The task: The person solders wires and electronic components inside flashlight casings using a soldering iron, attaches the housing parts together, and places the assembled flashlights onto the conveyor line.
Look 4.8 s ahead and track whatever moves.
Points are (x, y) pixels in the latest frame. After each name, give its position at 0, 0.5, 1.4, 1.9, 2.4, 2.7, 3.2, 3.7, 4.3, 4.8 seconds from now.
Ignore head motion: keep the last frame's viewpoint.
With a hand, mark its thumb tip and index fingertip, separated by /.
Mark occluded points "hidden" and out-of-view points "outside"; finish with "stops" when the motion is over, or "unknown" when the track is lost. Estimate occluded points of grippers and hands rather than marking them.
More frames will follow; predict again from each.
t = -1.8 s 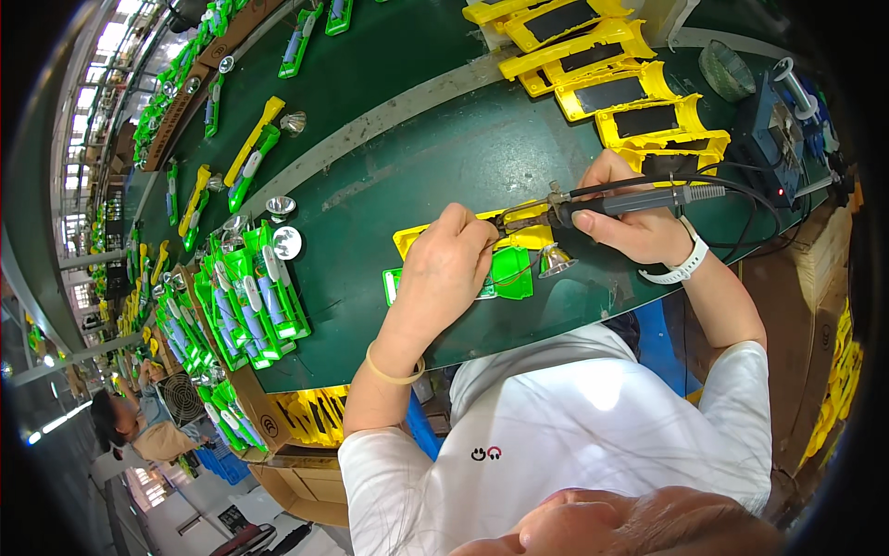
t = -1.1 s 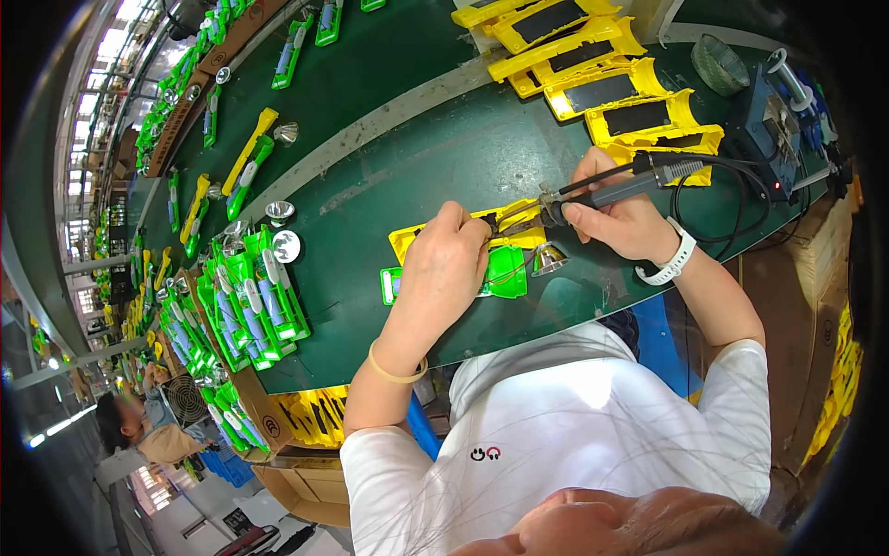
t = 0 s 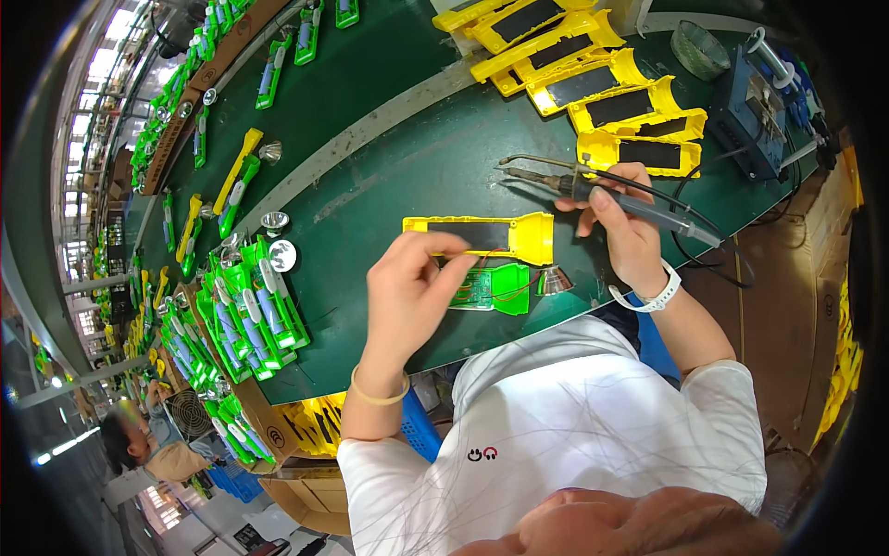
grey soldering iron: (614, 203) (564, 230) (549, 232) (750, 208) (749, 217) (826, 280) (789, 296) (725, 230) (618, 118) (559, 127)
yellow flashlight casing half: (479, 236) (479, 236) (465, 235) (468, 234) (467, 232) (468, 236) (468, 236) (468, 236) (475, 266) (347, 125)
green flashlight half with battery and reflector: (472, 289) (472, 289) (472, 289) (472, 289) (472, 289) (472, 289) (472, 289) (472, 289) (454, 304) (333, 156)
yellow flashlight casing half: (640, 154) (640, 154) (640, 154) (640, 154) (640, 154) (640, 154) (639, 157) (449, 154) (457, 154) (449, 174)
left hand: (471, 261)/(460, 250) (424, 254)/(425, 248) (417, 255)/(420, 245) (407, 254)/(411, 247) (410, 252)/(415, 243) (440, 206)/(437, 187) (563, 130)/(557, 118) (490, 71)/(485, 68) (439, 295)/(439, 259) (332, 189)/(308, 147)
right hand: (592, 193)/(598, 180) (529, 236)/(549, 211) (528, 234)/(545, 213) (769, 220)/(756, 187) (771, 256)/(753, 202) (827, 327)/(817, 276) (802, 330)/(800, 296) (757, 265)/(738, 218) (619, 107)/(591, 84) (562, 117)/(540, 105)

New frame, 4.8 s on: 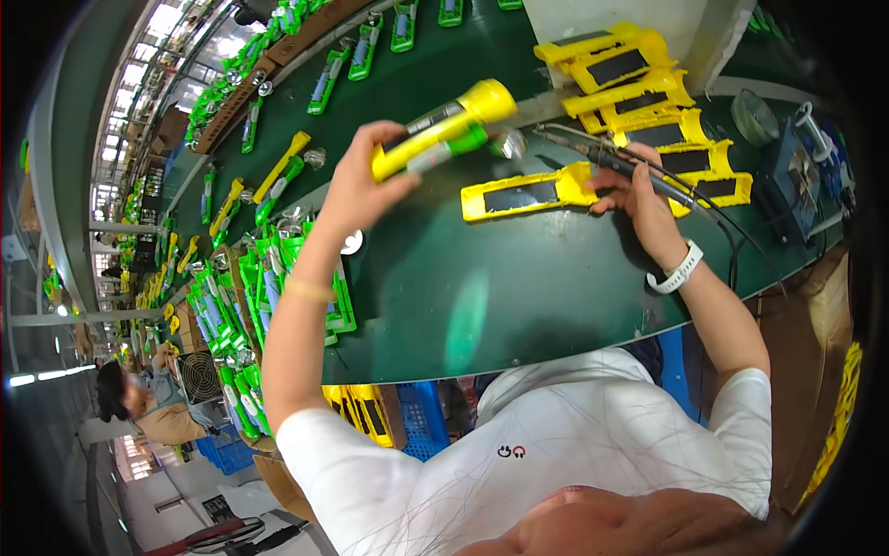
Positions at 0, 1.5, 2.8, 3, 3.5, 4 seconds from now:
grey soldering iron: (632, 170) (709, 232) (641, 287) (643, 283) (636, 284) (638, 276)
yellow flashlight casing half: (442, 126) (422, 100) stops
green flashlight half with battery and reflector: (438, 152) (411, 125) stops
yellow flashlight casing half: (531, 193) (528, 228) stops
left hand: (415, 183)/(399, 139) (496, 297)/(499, 258) (524, 290)/(525, 283) (522, 284)/(521, 275) stops
right hand: (637, 161)/(618, 146) (713, 224)/(707, 204) (632, 287)/(645, 270) (623, 281)/(639, 266) (605, 282)/(615, 275) (612, 273)/(625, 263)

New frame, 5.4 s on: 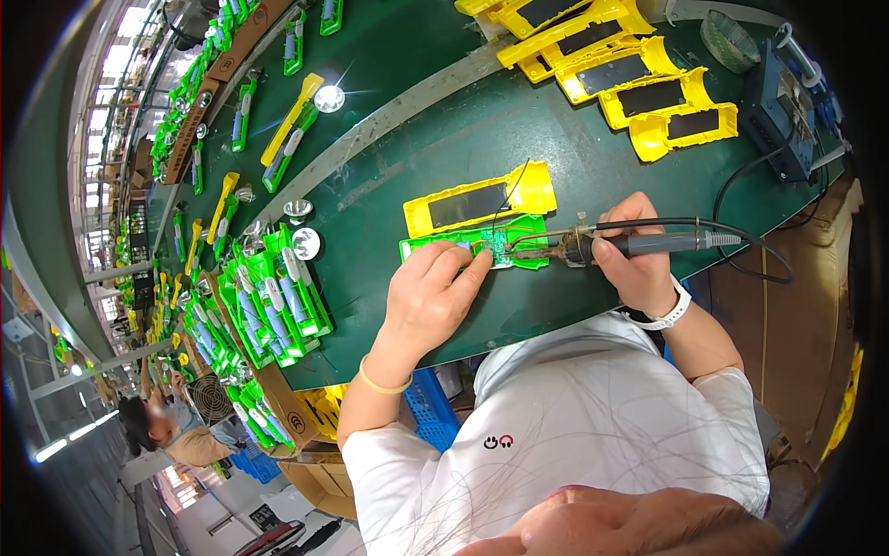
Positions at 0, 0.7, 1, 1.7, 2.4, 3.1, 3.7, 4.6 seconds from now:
grey soldering iron: (618, 246) (622, 245) (656, 224) (605, 170) (619, 205) (628, 172) (623, 180) (633, 173)
yellow flashlight casing half: (479, 202) (479, 202) (479, 202) (470, 213) (478, 207) (479, 205) (500, 214) (503, 216)
left hand: (473, 273)/(484, 256) (471, 277)/(485, 258) (481, 272)/(481, 241) (484, 223)/(481, 220) (484, 222)/(486, 212) (487, 216)/(488, 208) (508, 227)/(509, 217) (517, 240)/(514, 211)
right hand: (589, 248)/(605, 233) (595, 239)/(613, 223) (656, 213)/(658, 199) (588, 164)/(587, 147) (586, 210)/(601, 193) (615, 164)/(619, 152) (591, 171)/(591, 148) (622, 160)/(631, 152)

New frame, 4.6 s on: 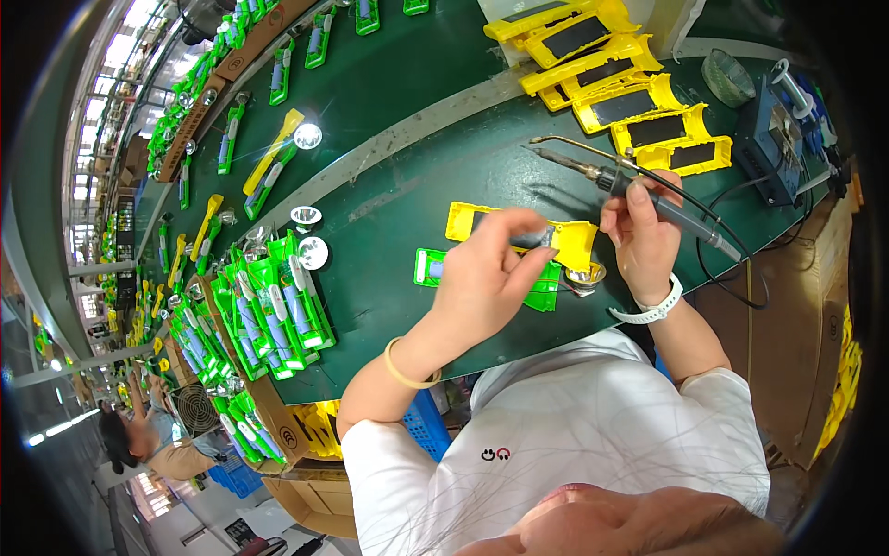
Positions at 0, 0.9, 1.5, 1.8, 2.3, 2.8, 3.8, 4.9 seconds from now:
grey soldering iron: (642, 199) (571, 240) (580, 233) (572, 229) (691, 160) (750, 210) (709, 206) (699, 204)
yellow flashlight casing half: (521, 235) (495, 233) (500, 232) (499, 230) (513, 233) (519, 235) (499, 247) (340, 80)
green flashlight half with battery and reflector: (489, 277) (489, 277) (489, 277) (489, 277) (489, 277) (489, 277) (487, 301) (337, 111)
yellow flashlight casing half: (683, 156) (683, 156) (683, 156) (683, 156) (698, 157) (606, 204) stops
left hand: (534, 258)/(533, 230) (460, 238)/(464, 231) (458, 238)/(461, 233) (459, 238)/(461, 230) (454, 238)/(453, 234) (489, 195)/(486, 179) (446, 244)/(452, 228) (541, 222)/(545, 162)
right hand: (634, 187)/(640, 180) (545, 245)/(563, 229) (545, 237)/(562, 224) (545, 235)/(561, 223) (675, 144)/(670, 129) (761, 211)/(753, 183) (732, 223)/(716, 189) (721, 217)/(705, 187)

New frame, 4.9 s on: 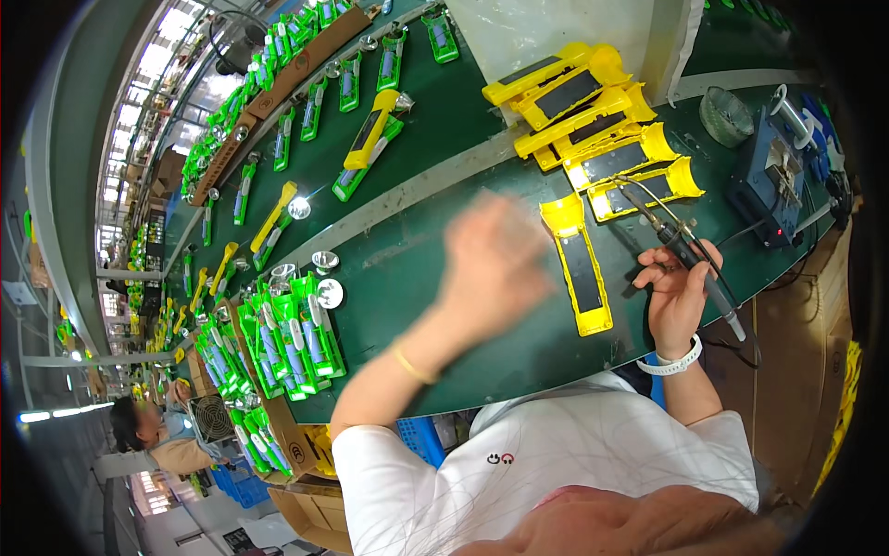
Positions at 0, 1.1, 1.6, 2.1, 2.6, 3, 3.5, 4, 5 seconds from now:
grey soldering iron: (685, 254) (636, 241) (621, 246) (680, 242) (665, 284) (641, 298) (629, 308) (637, 297) (638, 304)
yellow flashlight casing half: (576, 264) (531, 270) (523, 266) (529, 256) stops
green flashlight half with battery and reflector: (311, 111) (308, 108) (345, 186) (510, 304) stops
left hand: (532, 275)/(533, 222) (322, 127)/(292, 129) (334, 244)/(319, 202) (447, 327)/(378, 276) (504, 304)/(503, 280) (516, 312)/(517, 305) (514, 312)/(510, 304) (513, 310)/(511, 303) (503, 329)/(520, 312)
right hand: (706, 266)/(692, 236) (640, 258)/(635, 233) (622, 253)/(610, 234) (682, 237)/(670, 221) (667, 278)/(671, 260) (623, 295)/(641, 283) (599, 309)/(611, 298) (622, 292)/(639, 278) (625, 299)/(641, 287)

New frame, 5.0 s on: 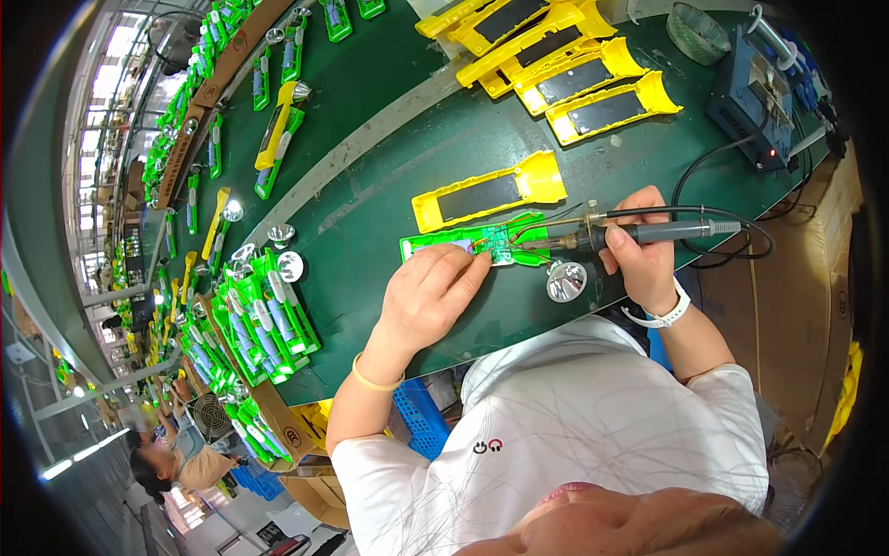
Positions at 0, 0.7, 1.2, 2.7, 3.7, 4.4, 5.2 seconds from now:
grey soldering iron: (621, 236) (628, 226) (670, 199) (660, 203) (647, 203) (631, 202) (639, 197)
yellow flashlight casing half: (489, 193) (489, 193) (489, 193) (490, 219) stops
left hand: (469, 278)/(485, 257) (468, 276)/(489, 259) (532, 228)/(534, 220) (507, 236)/(511, 229) (508, 232)/(506, 226) stops
right hand: (604, 231)/(622, 217) (615, 221)/(629, 206) (683, 192)/(682, 184) (655, 192)/(663, 179) (625, 204)/(642, 186) (594, 214)/(610, 192) (610, 193)/(618, 172)

